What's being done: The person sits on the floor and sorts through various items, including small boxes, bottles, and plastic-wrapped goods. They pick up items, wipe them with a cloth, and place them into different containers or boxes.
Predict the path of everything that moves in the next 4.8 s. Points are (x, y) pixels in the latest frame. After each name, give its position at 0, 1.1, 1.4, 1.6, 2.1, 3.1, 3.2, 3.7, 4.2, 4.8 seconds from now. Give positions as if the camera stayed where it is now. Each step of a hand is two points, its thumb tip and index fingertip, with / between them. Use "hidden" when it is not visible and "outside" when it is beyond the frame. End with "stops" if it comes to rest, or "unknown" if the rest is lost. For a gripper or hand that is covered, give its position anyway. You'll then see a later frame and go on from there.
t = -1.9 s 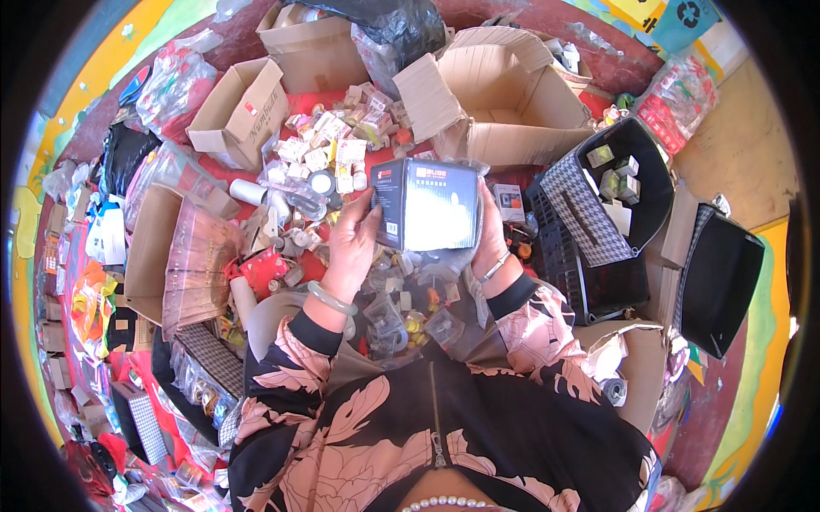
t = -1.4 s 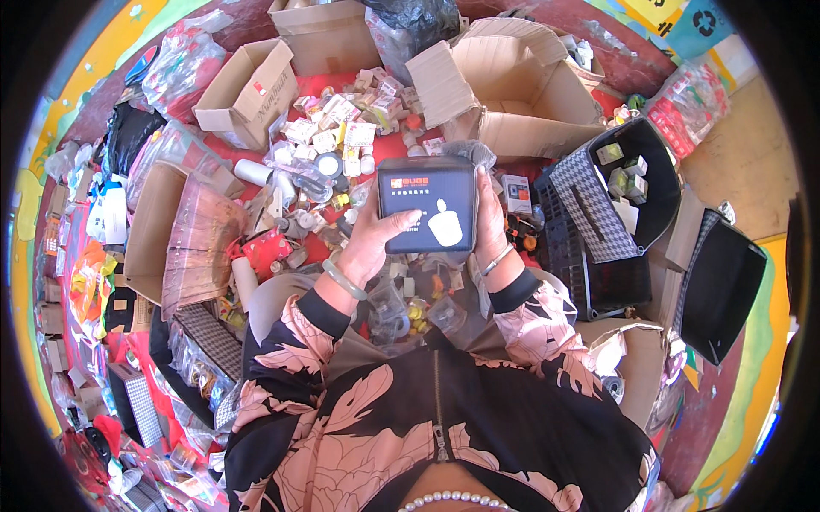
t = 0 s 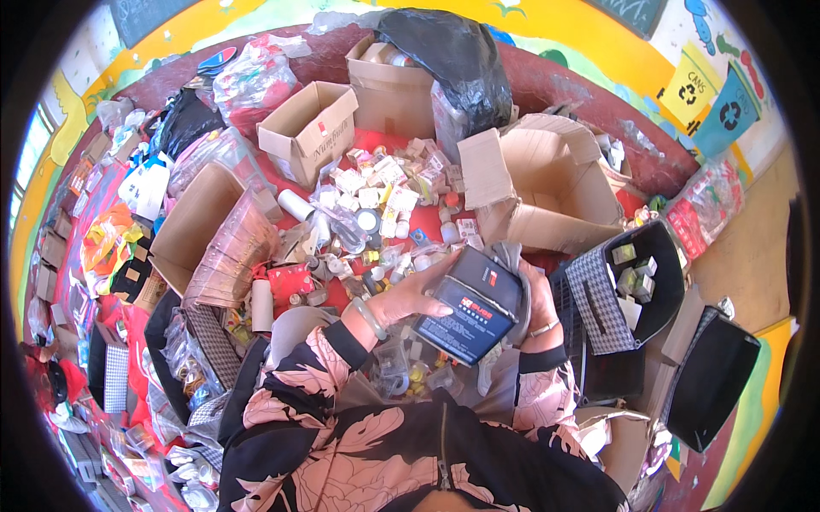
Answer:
black product box: (470, 305) (448, 269) (441, 237) (452, 224) (473, 231) (481, 281) (495, 257) (471, 265) (484, 277) (466, 272)
grey cleaning cloth: (512, 288) (478, 319) (453, 287) (485, 273) (493, 284) (505, 280) (492, 278) (518, 280) (506, 332) (515, 276)
left hand: (444, 311)/(457, 255) (417, 270)/(434, 254) (400, 233)/(427, 226) (408, 226)/(438, 222) (428, 237)/(462, 235) (479, 311)/(473, 245) (481, 298)/(474, 246) (449, 256)/(455, 240) (439, 251)/(456, 248) (437, 263)/(456, 259)
right hand: (515, 259)/(495, 258) (500, 263)/(480, 258) (488, 260)/(468, 251) (482, 263)/(468, 256) (449, 296)/(461, 260) (500, 285)/(495, 267) (471, 292)/(469, 270) (530, 262)/(525, 254) (534, 262)/(509, 253) (523, 256)/(512, 248)

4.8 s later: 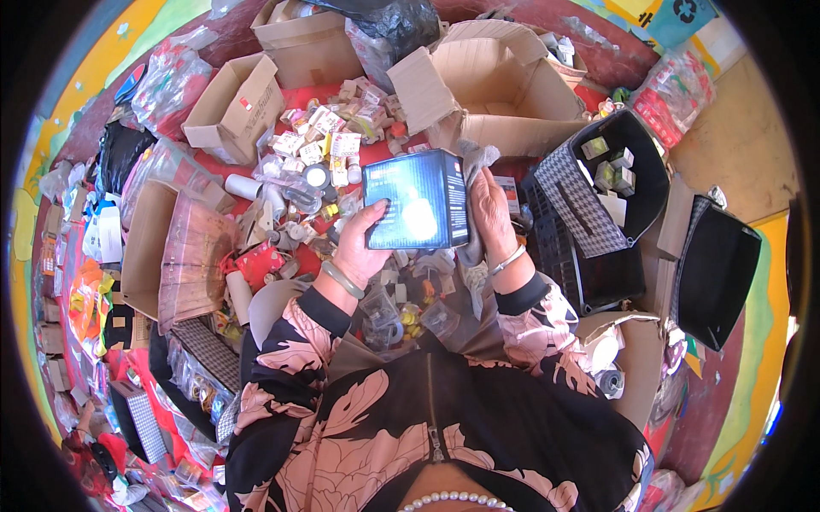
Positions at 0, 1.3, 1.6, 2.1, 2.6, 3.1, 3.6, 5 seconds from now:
black product box: (415, 201) (460, 172) (554, 355) (585, 447) (581, 437) (615, 429) (614, 373) (565, 264)
grey cleaning cloth: (474, 192) (520, 316) (609, 429) (585, 447) (567, 460) (553, 468) (553, 417) (538, 324)
left hand: (379, 201)/(402, 190) (412, 184)/(439, 168) (486, 308)/(500, 273) (557, 446)/(622, 408) (621, 456)/(641, 421) (568, 318)/(559, 326) (497, 284)/(501, 295) (423, 252)/(428, 249)
right hand: (477, 169)/(464, 163) (521, 321)/(538, 303) (578, 444)/(639, 404) (549, 478)/(618, 442) (572, 464)/(602, 423) (604, 462)/(602, 438) (618, 420)/(607, 394) (591, 296)/(573, 284)

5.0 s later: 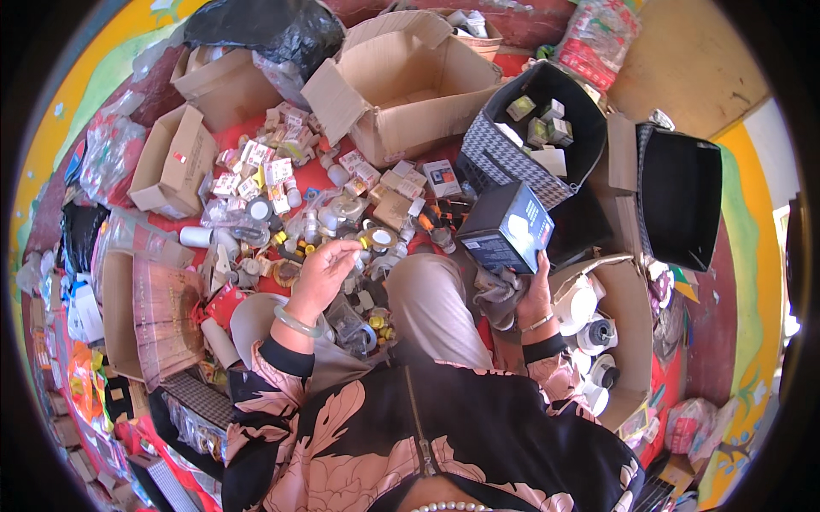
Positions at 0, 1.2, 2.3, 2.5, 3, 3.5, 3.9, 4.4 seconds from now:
black product box: (507, 228) (361, 316) outside outside outside outside (421, 504) (418, 503)
grey cleaning cloth: (497, 294) (450, 348) (271, 353) (250, 364) hidden hidden hidden hidden
left hand: (355, 254)/(361, 250) (352, 333)/(332, 271) outside outside outside outside outside/(419, 500) (421, 507)/(427, 491)
right hand: (543, 251)/(522, 245) (409, 312)/(409, 246) (234, 357)/(242, 360) (214, 372)/(223, 372) (186, 365)/(196, 365) (196, 367)/(204, 364) (199, 365)/(204, 360) (209, 420)/(208, 407)

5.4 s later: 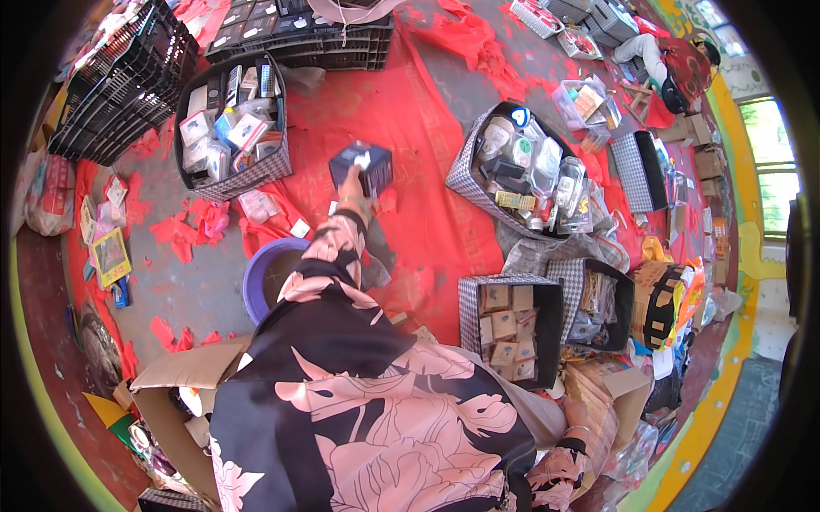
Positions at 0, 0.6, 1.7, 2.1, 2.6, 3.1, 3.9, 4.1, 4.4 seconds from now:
black product box: (361, 168) (333, 77) hidden hidden hidden hidden hidden hidden hidden
left hand: (354, 161)/(354, 168) (423, 227)/(428, 240) (585, 418)/(584, 419) outside outside (522, 490)/(524, 481) (460, 453)/(467, 443) (446, 453)/(462, 444) (438, 458)/(453, 456)
right hand: (559, 401)/(563, 403) (566, 401)/(563, 408) outside outside outside outside outside outside outside

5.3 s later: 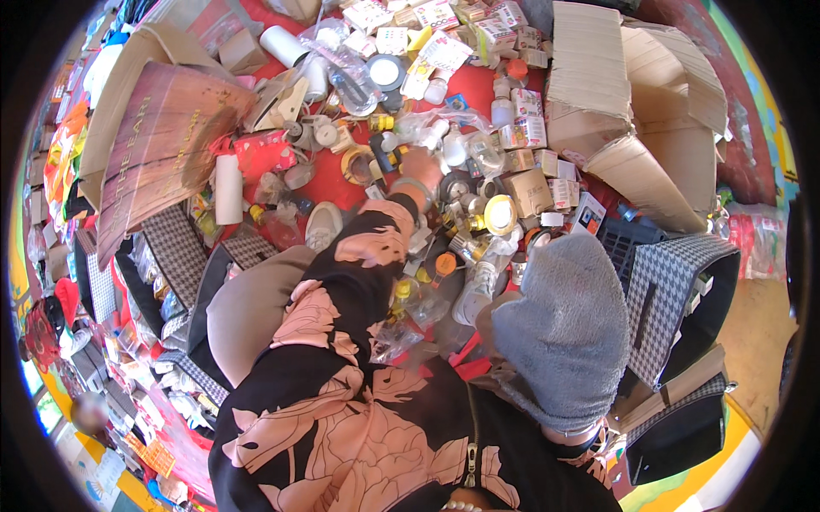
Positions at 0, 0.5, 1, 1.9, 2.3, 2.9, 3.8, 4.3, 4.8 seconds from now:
grey cleaning cloth: (561, 330) (572, 319) (579, 342) (573, 336) (546, 262) (508, 220) (506, 236) (509, 328) (477, 292)
small white bottle: (433, 133) (440, 146) (434, 171) (484, 311) (529, 237) (462, 220) (466, 262) (468, 293) (408, 196)
left hand: (437, 160)/(432, 161) (445, 158)/(434, 147) (431, 169)/(444, 167) (499, 342)/(507, 302) (497, 279)/(492, 238) (473, 258)/(459, 154) (415, 118)/(447, 123) (505, 303)/(525, 258) (400, 154)/(414, 158)
right hand: (527, 308)/(536, 273) (532, 307)/(542, 278) (562, 322)/(572, 290) (568, 292)/(565, 281) (579, 190)/(563, 209) (483, 164)/(485, 155) (459, 218)/(497, 163) (484, 260)/(452, 214) (419, 269)/(421, 228)

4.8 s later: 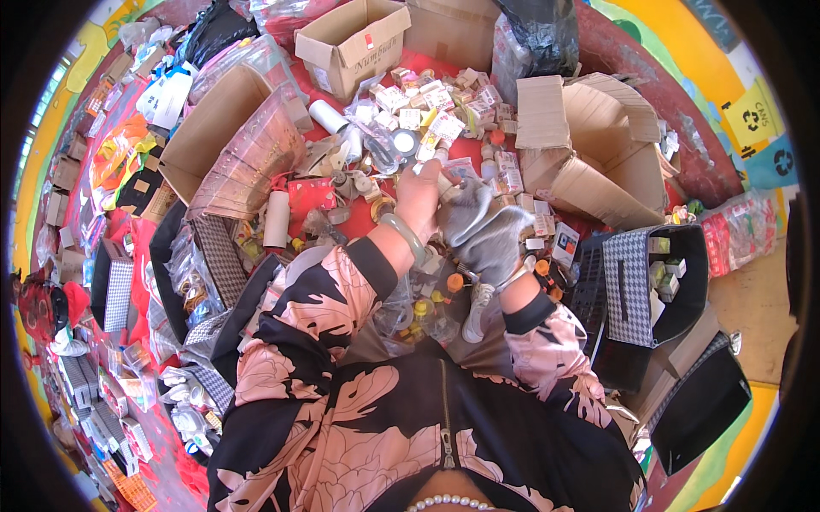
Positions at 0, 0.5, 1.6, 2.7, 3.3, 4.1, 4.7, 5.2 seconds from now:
grey cleaning cloth: (484, 230) (505, 246) (520, 236) (521, 214) (555, 233) (566, 245) (561, 250) (561, 250)
small white bottle: (442, 183) (474, 185) (447, 175) (457, 146) (506, 195) (490, 183) (476, 174) (494, 195)
houndstooth fabric bin with small green and white boxes: (653, 284) (653, 284) (653, 284) (653, 284) (653, 284) (653, 284) (655, 285) (645, 303)
left hand: (439, 159)/(444, 165) (472, 158)/(471, 153) (435, 138)/(444, 144) (478, 170)/(468, 149) (503, 218)/(504, 198) (486, 175)/(496, 175) (476, 164)/(481, 166) (494, 192)/(496, 192)
right hand: (450, 218)/(451, 193) (472, 220)/(482, 199) (483, 206)/(499, 197) (490, 179)/(504, 180) (539, 184)/(548, 187) (540, 241)/(531, 224) (629, 317)/(637, 317) (599, 337)/(606, 338)

